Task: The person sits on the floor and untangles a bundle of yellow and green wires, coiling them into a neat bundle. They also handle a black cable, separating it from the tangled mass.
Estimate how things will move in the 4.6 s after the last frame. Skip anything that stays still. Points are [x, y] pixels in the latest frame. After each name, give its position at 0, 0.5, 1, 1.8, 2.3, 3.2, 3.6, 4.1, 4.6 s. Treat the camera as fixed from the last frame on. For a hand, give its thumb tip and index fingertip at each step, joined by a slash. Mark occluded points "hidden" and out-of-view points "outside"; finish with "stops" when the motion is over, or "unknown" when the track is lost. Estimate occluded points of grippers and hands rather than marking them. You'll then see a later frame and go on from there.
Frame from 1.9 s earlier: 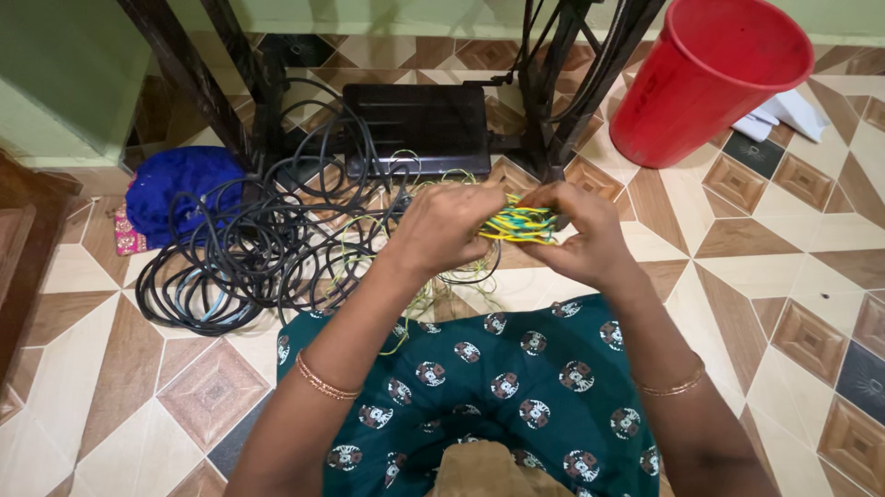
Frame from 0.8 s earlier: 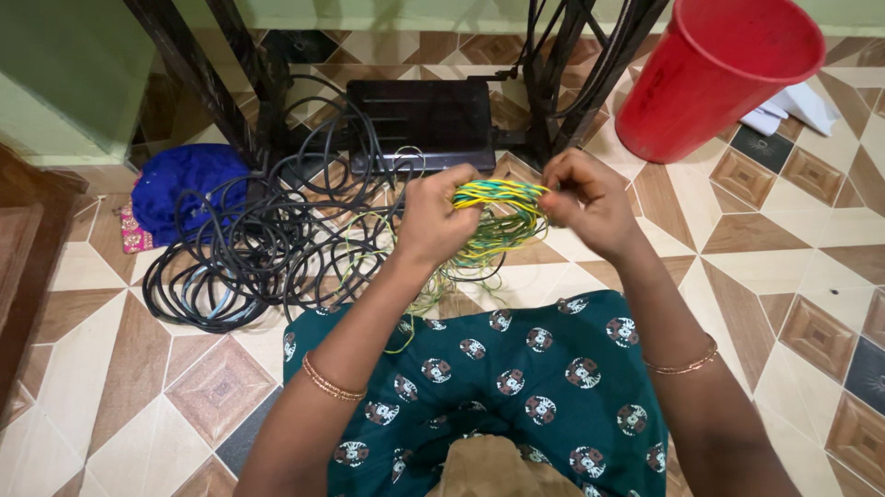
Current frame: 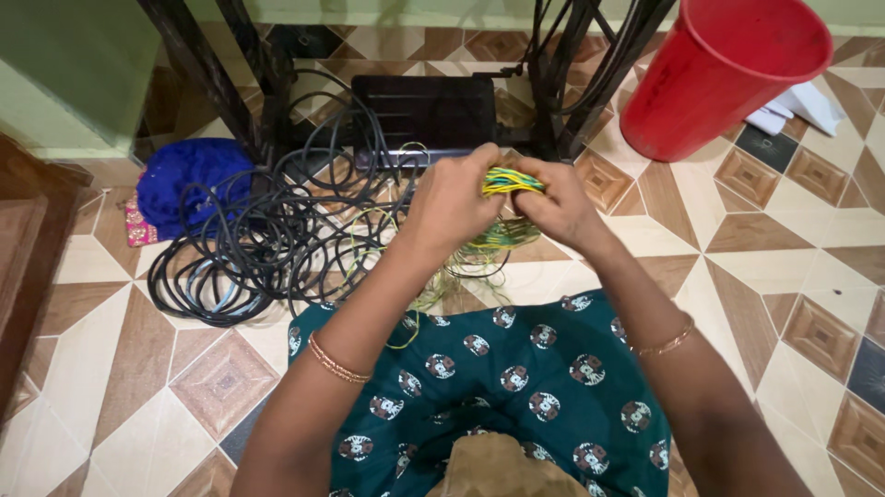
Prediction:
yellow and green wire bundle: [509, 193] [546, 173] [513, 196] [540, 200] [523, 190] [510, 210] [528, 209] [514, 217] [526, 230]
left hand: [504, 190]/[501, 163] [540, 210]/[532, 187] [512, 177]/[513, 182] [526, 240]/[524, 221] [519, 176]/[511, 189] [498, 220]/[480, 182] [516, 217]/[510, 173] [509, 213]/[508, 181] [502, 222]/[486, 143]
right hand: [521, 197]/[498, 177] [574, 180]/[568, 165] [523, 225]/[525, 208] [571, 191]/[562, 164] [549, 197]/[538, 179] [516, 212]/[522, 205] [561, 188]/[550, 197] [537, 216]/[554, 143] [546, 208]/[525, 202]

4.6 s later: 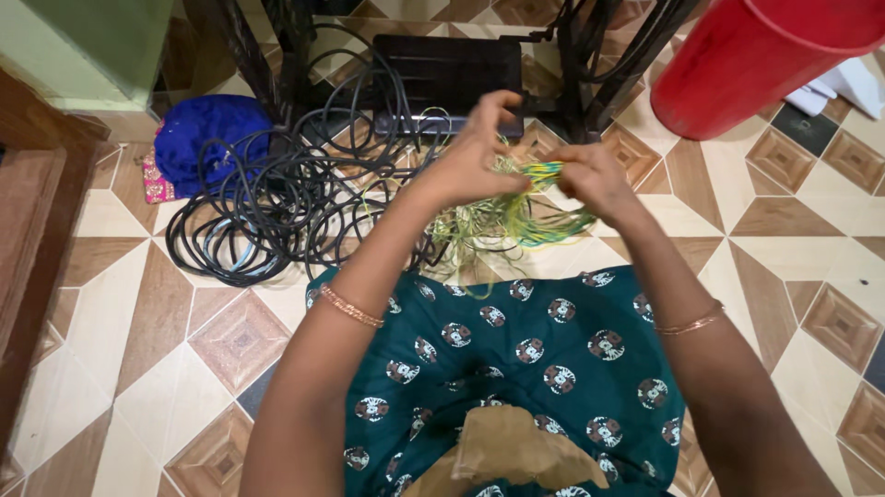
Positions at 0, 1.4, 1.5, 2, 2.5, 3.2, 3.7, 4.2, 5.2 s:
yellow and green wire bundle: [546, 197] [699, 134] [693, 133] [683, 137] [644, 150] [650, 102] [521, 82] [498, 192] [296, 61]
left hand: [522, 187]/[510, 103] [320, 97]/[325, 108] [337, 109]/[335, 112] [510, 192]/[501, 160] [584, 193]/[538, 182] [473, 206]/[484, 195] [517, 173]/[501, 145] [533, 109]/[510, 88] [276, 55]/[263, 45]
right hand: [568, 175]/[545, 169] [752, 123]/[748, 123] [743, 126]/[736, 122] [726, 123]/[731, 131] [694, 135]/[689, 133] [690, 110]/[678, 86] [545, 109]/[539, 75] [502, 143]/[478, 147] [593, 154]/[583, 159]

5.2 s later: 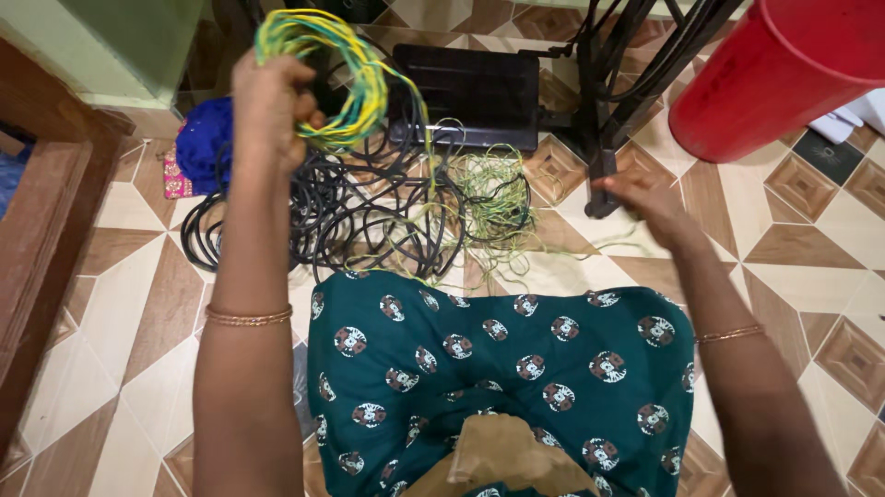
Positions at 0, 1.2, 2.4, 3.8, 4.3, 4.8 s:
yellow and green wire bundle: [326, 76] [501, 151] [532, 215] [548, 211] [538, 206] [540, 196]
left hand: [308, 70]/[296, 59] [493, 145]/[495, 94] [535, 209]/[539, 181] [536, 215]/[550, 187] [520, 219]/[520, 184] [521, 189]/[529, 178]
right hand: [614, 182]/[603, 185] [564, 202]/[571, 141] [558, 226]/[560, 154] [552, 219]/[548, 154] [577, 200]/[568, 203] [571, 212]/[561, 198]

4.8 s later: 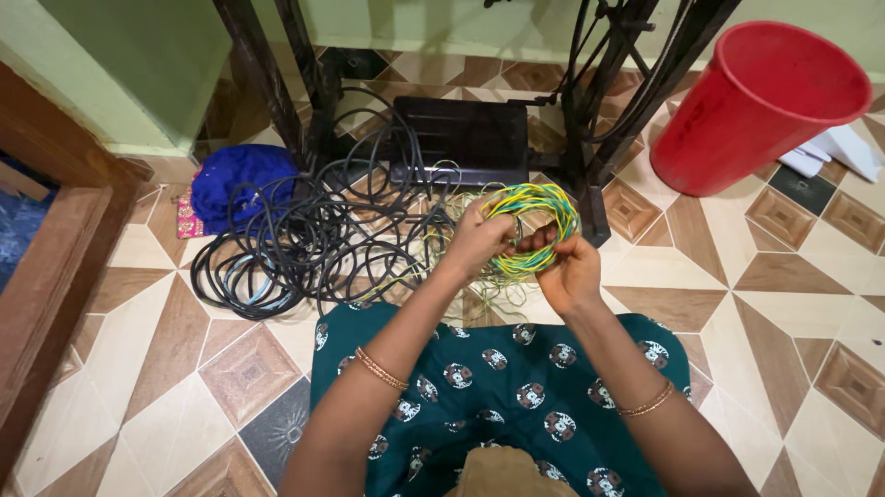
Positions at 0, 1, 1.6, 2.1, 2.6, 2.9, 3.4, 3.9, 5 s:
yellow and green wire bundle: [531, 226] [533, 246] [530, 237] [531, 272] [551, 241] [546, 235] [503, 226] [488, 172] [518, 181]
left hand: [512, 221]/[519, 211] [525, 253]/[516, 182] [523, 231]/[530, 213] [527, 257]/[529, 232] [545, 256]/[533, 238] [545, 229]/[544, 217] [512, 231]/[509, 216] [491, 190]/[478, 174] [532, 195]/[489, 125]
right hand: [561, 240]/[550, 228] [554, 236]/[545, 243] [570, 235]/[545, 219] [530, 221]/[526, 214] [611, 190]/[596, 221] [604, 202]/[578, 235] [513, 186]/[497, 188] [515, 121]/[497, 143] [541, 146]/[527, 166]

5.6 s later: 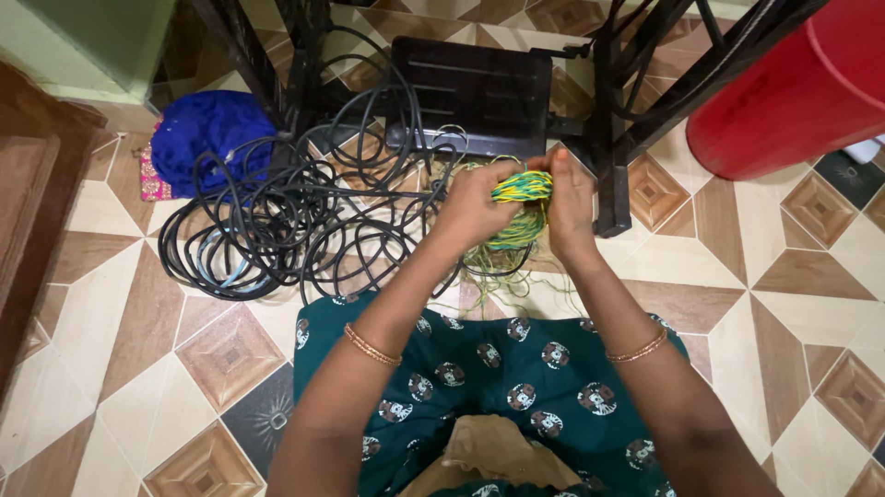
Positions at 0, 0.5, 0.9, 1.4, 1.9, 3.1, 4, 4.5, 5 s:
yellow and green wire bundle: [520, 202] [515, 215] [526, 211] [530, 185] [567, 211] [771, 170] [834, 236] [874, 187] [745, 217]
tangled black cable: [290, 213] [290, 213] [290, 213] [290, 213] [290, 213] [307, 230] [305, 214] [275, 219] [297, 220]
left hand: [517, 202]/[524, 179] [516, 197]/[517, 163] [534, 220]/[531, 209] [516, 185]/[525, 170] [538, 227]/[523, 172] [493, 250]/[492, 234] [362, 69]/[385, 65] [170, 91]/[208, 88] [393, 149]/[370, 162]
right hand: [567, 151]/[535, 165] [521, 166]/[519, 161] [605, 152]/[563, 186] [597, 142]/[572, 133] [553, 173]/[571, 154] [874, 136]/[814, 158] outside/[872, 233] outside/[884, 185] [854, 157]/[793, 191]

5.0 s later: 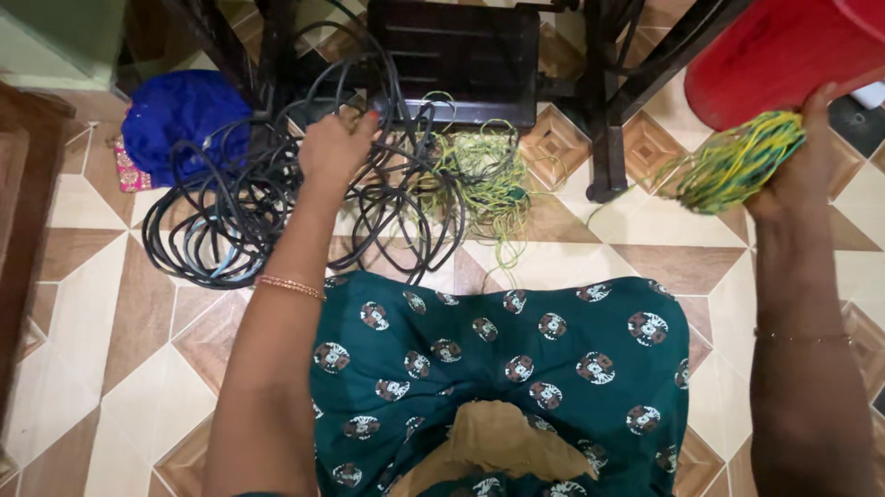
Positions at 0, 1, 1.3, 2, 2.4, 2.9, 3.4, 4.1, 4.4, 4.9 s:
yellow and green wire bundle: [740, 163] [719, 294] [673, 271] [510, 253] [442, 224] [461, 229] [464, 229] [399, 313] [413, 284] [424, 199]
left hand: [373, 115]/[352, 131] [405, 203]/[398, 178] [401, 177]/[396, 155] [405, 176]/[413, 170] [449, 233]/[442, 202] [474, 238]/[475, 228] [467, 235]/[469, 221] [389, 330]/[389, 315] [411, 268]/[404, 256] [421, 199]/[416, 184]
right hand: [853, 90]/[789, 132] [753, 197]/[719, 252] [703, 206]/[675, 241] [560, 196]/[543, 226] [472, 184]/[467, 212] [460, 175]/[457, 201] [496, 172]/[482, 198] [452, 203]/[435, 205] [495, 135]/[499, 132] [538, 145]/[519, 119]

